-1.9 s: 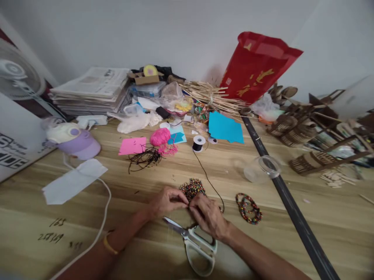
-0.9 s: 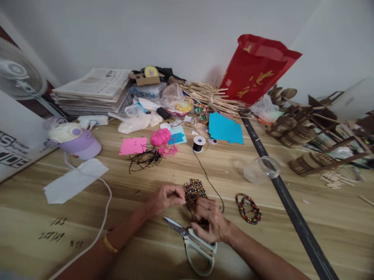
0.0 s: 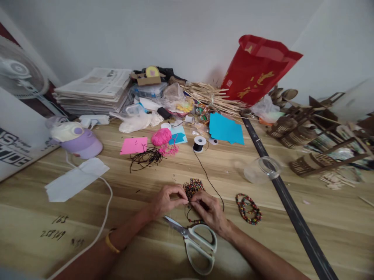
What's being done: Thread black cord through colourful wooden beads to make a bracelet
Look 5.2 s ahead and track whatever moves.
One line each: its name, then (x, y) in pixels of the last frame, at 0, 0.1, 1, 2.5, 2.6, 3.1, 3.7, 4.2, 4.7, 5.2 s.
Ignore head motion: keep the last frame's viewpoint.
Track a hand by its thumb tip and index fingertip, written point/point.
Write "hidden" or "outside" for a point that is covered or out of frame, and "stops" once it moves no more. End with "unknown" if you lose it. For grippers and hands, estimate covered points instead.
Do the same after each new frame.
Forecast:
right hand: (192, 203)/(191, 206) (193, 203)/(192, 206) (195, 199)/(193, 203) (195, 202)/(194, 207) (195, 203)/(194, 207) (195, 203)/(195, 208) (195, 203)/(194, 207) (193, 204)/(192, 208) (190, 211)/(190, 207) (189, 214)/(192, 212)

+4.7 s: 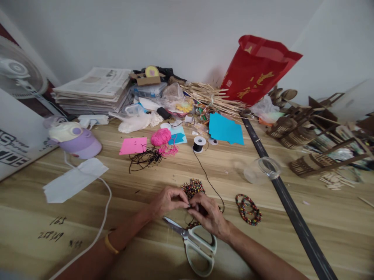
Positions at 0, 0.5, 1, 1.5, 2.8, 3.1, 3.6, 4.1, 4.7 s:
left hand: (190, 207)/(188, 207) (191, 207)/(188, 208) (192, 207)/(190, 208) (190, 203)/(188, 206) (181, 197)/(182, 200) (181, 197)/(182, 201) (184, 200)/(185, 199) (185, 203)/(186, 201) (186, 204)/(186, 202)
right hand: (189, 212)/(190, 208) (189, 215)/(191, 212) (189, 212)/(190, 209) (192, 206)/(189, 208) (194, 202)/(192, 206) stops

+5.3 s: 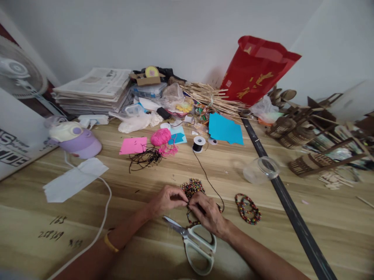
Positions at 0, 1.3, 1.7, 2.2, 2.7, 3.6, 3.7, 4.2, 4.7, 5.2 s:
black cord strung with colourful beads: (191, 222) (194, 220) (200, 216) (199, 214) (200, 216) (197, 211) (198, 212) (196, 212) (197, 214) (201, 212)
left hand: (187, 205)/(187, 204) (186, 200)/(184, 201) (186, 195)/(182, 196) (186, 200)/(181, 200) (185, 202)/(180, 201) (177, 208)/(172, 206) (177, 206)/(172, 205) (174, 203)/(170, 202) (163, 200)/(162, 199) (154, 196)/(155, 196)
right hand: (191, 206)/(190, 209) (198, 197)/(195, 203) (213, 188)/(212, 190) (219, 205)/(217, 207) (218, 211)/(217, 214) (231, 208)/(229, 214) (230, 208)/(227, 210) (217, 212)/(214, 214) (224, 208)/(222, 212) (228, 206)/(227, 212)

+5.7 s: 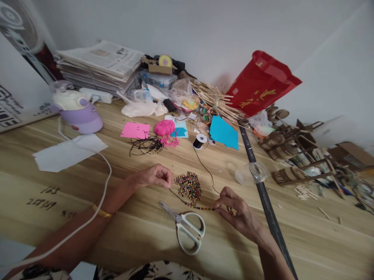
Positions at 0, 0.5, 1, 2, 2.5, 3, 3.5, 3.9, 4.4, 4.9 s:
black cord strung with colourful beads: (196, 207) (186, 210) (189, 205) (182, 210) (182, 210) (183, 209) (185, 210) stops
white-handled scissors: (185, 226) (185, 226) (185, 226) (185, 226) (185, 226) (185, 226) (185, 226) (184, 226) (180, 241) (179, 241)
left hand: (169, 188)/(167, 186) (190, 191)/(187, 189) (195, 211)/(194, 209) (190, 206)/(189, 207) (189, 203)/(188, 206) (189, 201)/(188, 205) (184, 198)/(184, 200) (177, 215)/(175, 217) (168, 234)/(162, 233) (174, 206)/(174, 203)
right hand: (217, 207)/(215, 210) (203, 207)/(202, 211) (198, 203)/(197, 207) (212, 199)/(212, 204) (222, 201)/(221, 204) (200, 204)/(196, 198) (196, 204)/(194, 207) (193, 219)/(190, 225) (190, 237)/(190, 243) (204, 210)/(202, 216)

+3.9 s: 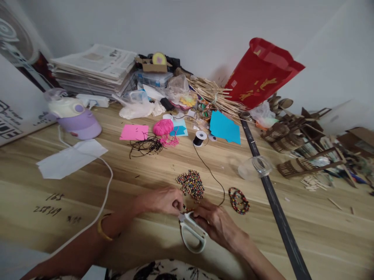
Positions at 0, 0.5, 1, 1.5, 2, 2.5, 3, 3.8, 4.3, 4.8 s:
black cord strung with colourful beads: (187, 212) (186, 214) (187, 211) (190, 199) (195, 206) (191, 206) (198, 209) stops
white-handled scissors: (188, 225) (184, 240) stops
left hand: (180, 215)/(179, 216) (172, 234)/(166, 233) (176, 206)/(176, 202) (174, 198)/(176, 194) (179, 212)/(183, 205) (191, 210)/(189, 205) (196, 213)/(196, 214) (200, 198)/(200, 200) (193, 195)/(195, 199) (198, 201)/(200, 205)
right hand: (196, 217)/(194, 224) (194, 236)/(194, 242) (208, 208)/(205, 214) (207, 210)/(206, 218) (207, 203)/(205, 209) (188, 210)/(191, 202) (198, 208)/(196, 204) (208, 214)/(207, 215) (209, 206)/(208, 205) (209, 206)/(208, 204)

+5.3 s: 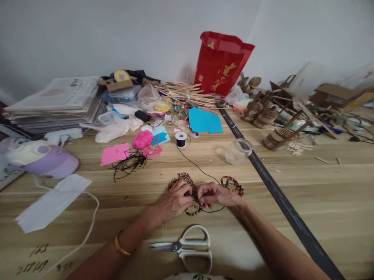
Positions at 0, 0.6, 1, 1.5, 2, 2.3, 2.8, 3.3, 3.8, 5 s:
black cord strung with colourful beads: (193, 212) (192, 210) (192, 210) (192, 207) (192, 209) (192, 210) (192, 211) (192, 211) (188, 207) (188, 206)
left hand: (192, 204)/(194, 205) (186, 199)/(190, 201) (185, 196)/(188, 197) (173, 177)/(174, 179) (170, 176)/(171, 177) (169, 178)/(171, 178) (164, 187)/(167, 189) (165, 186)/(167, 190) (182, 191)/(180, 191) (181, 196)/(178, 194)
right hand: (199, 203)/(200, 202) (195, 196)/(196, 195) (196, 197)/(196, 196) (195, 196)/(198, 198) (195, 198)/(198, 199) (195, 199)/(198, 199) (195, 199)/(198, 200) (195, 198)/(198, 200) (192, 189)/(194, 195) (185, 194)/(184, 197)

